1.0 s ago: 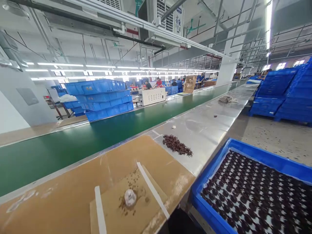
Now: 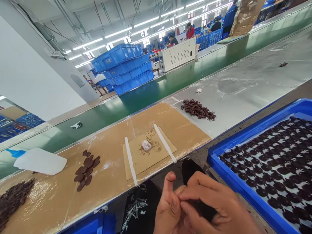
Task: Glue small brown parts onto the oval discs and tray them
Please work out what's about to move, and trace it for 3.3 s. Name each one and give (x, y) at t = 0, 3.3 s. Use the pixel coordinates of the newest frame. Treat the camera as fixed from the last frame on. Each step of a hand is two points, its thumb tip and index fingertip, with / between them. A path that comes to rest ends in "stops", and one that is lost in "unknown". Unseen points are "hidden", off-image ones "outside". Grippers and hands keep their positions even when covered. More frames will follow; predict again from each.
white glue bottle with blue nozzle: (41, 161) (36, 166)
left hand: (176, 196)/(174, 177) (43, 167)/(31, 174)

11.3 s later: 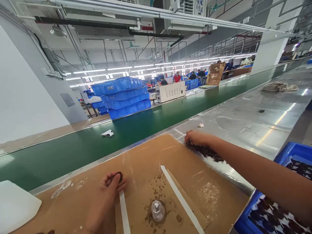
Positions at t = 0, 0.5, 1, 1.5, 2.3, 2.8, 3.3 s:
brown oval disc: (117, 177) (127, 183) (133, 185) (133, 184) (134, 184) stops
small brown branched plastic part: (188, 142) (152, 160) (157, 198) (154, 200) (154, 204) (152, 200) (153, 185)
left hand: (119, 173)/(118, 174) (127, 178)/(129, 177) (134, 181)/(135, 176) (134, 181)/(136, 176) (135, 182)/(137, 176) (135, 182)/(136, 177) (138, 185)/(137, 174)
right hand: (186, 142)/(187, 142) (152, 162)/(150, 161) (156, 202)/(155, 203) (155, 205)/(153, 206) (155, 210)/(152, 211) (153, 206)/(151, 207) (151, 184)/(150, 181)

